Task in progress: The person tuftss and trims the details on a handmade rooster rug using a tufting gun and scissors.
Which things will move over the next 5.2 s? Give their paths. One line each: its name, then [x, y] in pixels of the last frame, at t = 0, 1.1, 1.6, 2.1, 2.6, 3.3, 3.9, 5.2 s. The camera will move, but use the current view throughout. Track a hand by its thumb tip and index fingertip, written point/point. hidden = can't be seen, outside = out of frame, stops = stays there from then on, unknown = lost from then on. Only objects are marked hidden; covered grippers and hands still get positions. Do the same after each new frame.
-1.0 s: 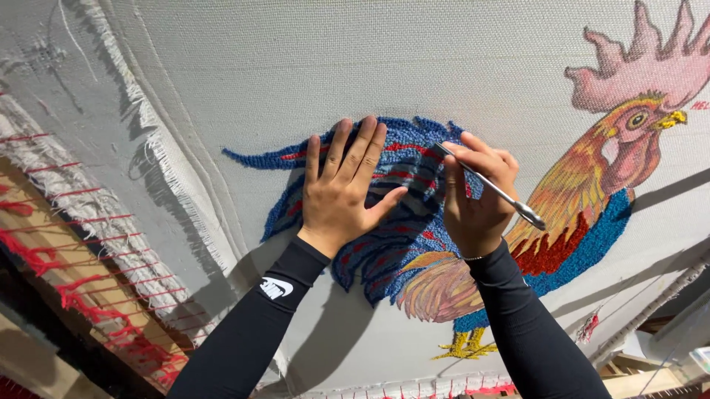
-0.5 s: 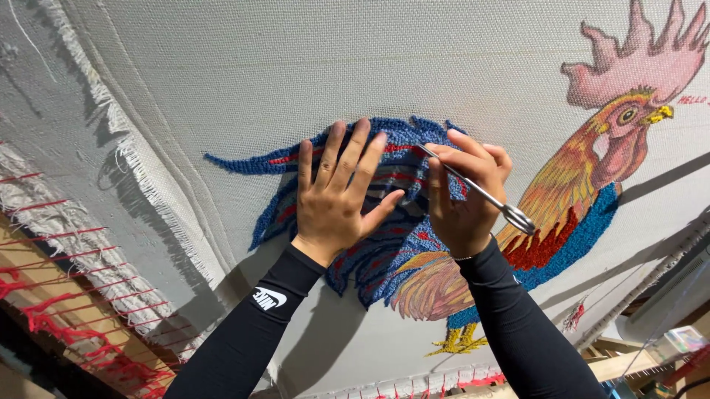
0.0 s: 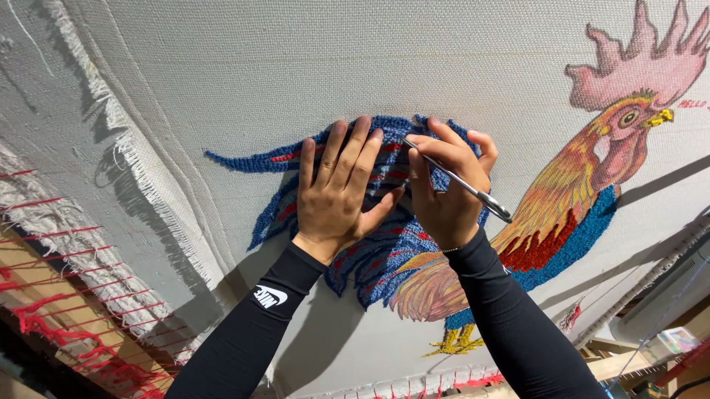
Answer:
silver metal scissors: [463, 183] [450, 174] [451, 175] [452, 178] [457, 182] [473, 196] [550, 204] [530, 209]
left hand: [396, 187]/[375, 133] [396, 185]/[373, 128] [394, 185]/[373, 128] [399, 205]/[385, 151] [410, 222]/[391, 171] [418, 234]/[408, 182] [430, 216]/[418, 158] [443, 217]/[445, 162]
right hand: [414, 149]/[421, 147] [407, 142]/[414, 140] [406, 144]/[413, 142] [407, 147]/[415, 145] [407, 152]/[414, 149] [423, 163]/[432, 161] [499, 173]/[509, 166] [486, 185]/[494, 178]

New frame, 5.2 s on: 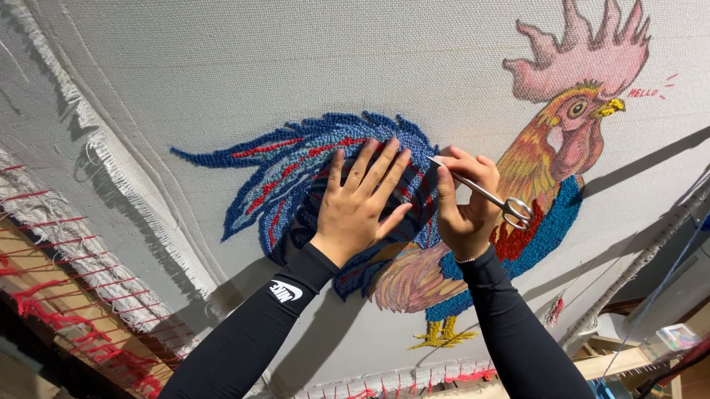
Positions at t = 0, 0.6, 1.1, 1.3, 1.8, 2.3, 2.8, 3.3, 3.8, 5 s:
silver metal scissors: [484, 193] [468, 185] [471, 185] [465, 180] [471, 185] [460, 181] [518, 195] [504, 206] [522, 211] [523, 214]
left hand: [409, 204]/[405, 150] [409, 204]/[409, 153] [403, 200]/[404, 150] [403, 201]/[405, 151] [402, 202]/[403, 152] [401, 202]/[404, 151] [401, 201]/[404, 154] [423, 210]/[431, 168] [440, 172]/[439, 165] [422, 174]/[420, 169]
right hand: [443, 171]/[449, 165] [430, 161]/[435, 154] [429, 160]/[434, 151] [421, 158]/[426, 151] [431, 163]/[435, 154] [425, 154]/[428, 151] [473, 171]/[481, 163] [469, 182]/[476, 174] [483, 187]/[490, 179] [483, 191]/[491, 185]

